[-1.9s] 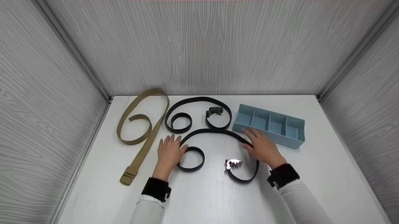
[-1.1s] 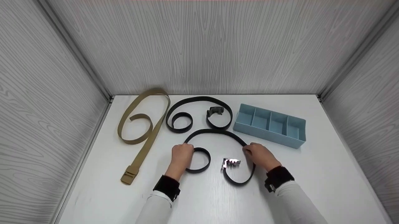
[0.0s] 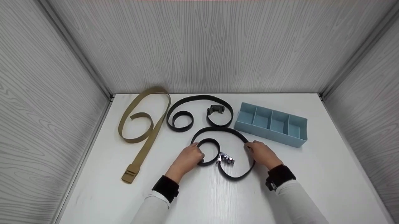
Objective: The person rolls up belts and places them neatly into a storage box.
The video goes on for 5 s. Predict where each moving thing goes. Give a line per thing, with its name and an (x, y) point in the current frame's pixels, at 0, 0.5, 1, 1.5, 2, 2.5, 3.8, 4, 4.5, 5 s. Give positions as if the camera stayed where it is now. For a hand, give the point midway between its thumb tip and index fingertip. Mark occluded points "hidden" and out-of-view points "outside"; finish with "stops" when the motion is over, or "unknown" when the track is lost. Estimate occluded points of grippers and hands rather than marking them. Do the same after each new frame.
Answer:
black belt with shiny silver buckle: (219, 129) (224, 135) (227, 139) (226, 134) (226, 129) (226, 129) (230, 140) (231, 140) (230, 135) (229, 133)
left hand: (196, 155) (188, 153) (183, 152) (187, 156) (189, 153) (194, 148) (184, 154) (183, 153) (185, 154) (185, 156)
right hand: (244, 145) (257, 144) (268, 143) (264, 142) (261, 143) (255, 142) (272, 142) (276, 143) (271, 142) (269, 142)

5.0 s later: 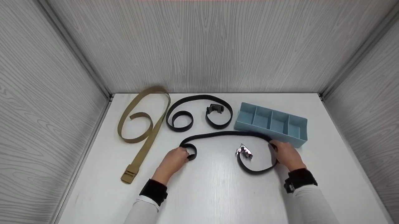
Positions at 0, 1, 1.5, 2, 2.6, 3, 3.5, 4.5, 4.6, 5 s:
left hand: (185, 156) (192, 160) (193, 160) (194, 161) (186, 149) (188, 151) stops
right hand: (268, 142) (222, 152) (199, 156) (197, 157) (198, 158) (197, 158) (200, 153) (199, 152) (200, 152) (201, 156)

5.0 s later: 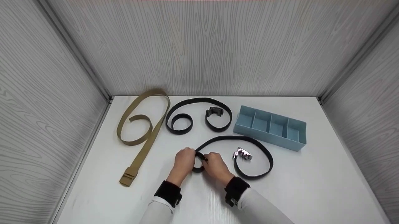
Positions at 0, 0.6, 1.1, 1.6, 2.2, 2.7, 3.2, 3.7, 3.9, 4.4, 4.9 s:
black belt with shiny silver buckle: (227, 138) (227, 140) (227, 141) (226, 144) (225, 145) (223, 145) (222, 142) (223, 135) (222, 136) (222, 132) (223, 132)
left hand: (190, 153) (193, 155) (194, 155) (196, 155) (197, 157) (198, 157) (192, 154) (184, 155) (181, 156) (185, 157) (188, 159)
right hand: (200, 159) (201, 157) (207, 160) (205, 156) (207, 157) (208, 157) (231, 152) (254, 161) (262, 159) (248, 149) (203, 156)

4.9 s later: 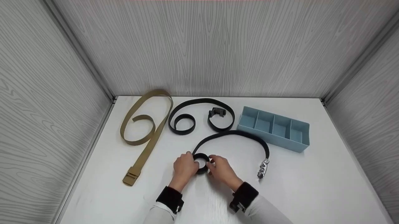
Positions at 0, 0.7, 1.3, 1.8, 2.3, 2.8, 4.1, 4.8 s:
black belt with shiny silver buckle: (226, 133) (226, 134) (226, 134) (225, 135) (225, 136) (224, 137) (224, 140) (223, 142)
left hand: (191, 159) (193, 157) (194, 157) (196, 155) stops

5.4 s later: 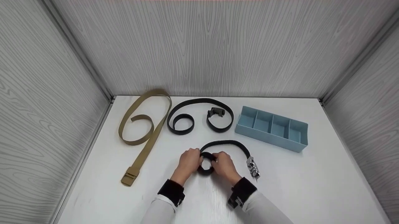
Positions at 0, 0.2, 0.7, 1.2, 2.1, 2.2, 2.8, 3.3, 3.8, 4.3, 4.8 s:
black belt with shiny silver buckle: (220, 142) (220, 143) (219, 145) (217, 145) (213, 151) (212, 152) (211, 154) (211, 155) stops
right hand: (209, 157) (209, 156) (209, 156) (210, 155) (211, 151) (211, 151) (210, 156) (211, 155) (211, 155) (214, 154) (217, 154)

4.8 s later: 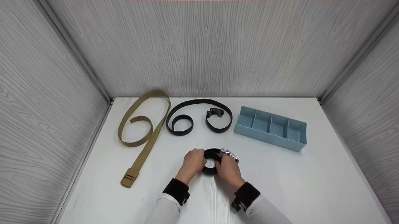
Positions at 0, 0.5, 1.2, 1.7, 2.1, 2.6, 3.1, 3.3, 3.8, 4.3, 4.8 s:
black belt with shiny silver buckle: (213, 157) (212, 159) (215, 162) (214, 161) (214, 161) (215, 160) (218, 160) (225, 155) (250, 132) (276, 114) (278, 122)
left hand: (199, 156) (201, 157) (206, 149) (209, 147) (210, 146) (209, 146) (211, 146) (211, 148) (195, 153) (187, 156) (186, 157)
right hand: (216, 154) (213, 157) (219, 145) (215, 151) (214, 152) (211, 149) (215, 148) (224, 144) (251, 123) (279, 106) (279, 113)

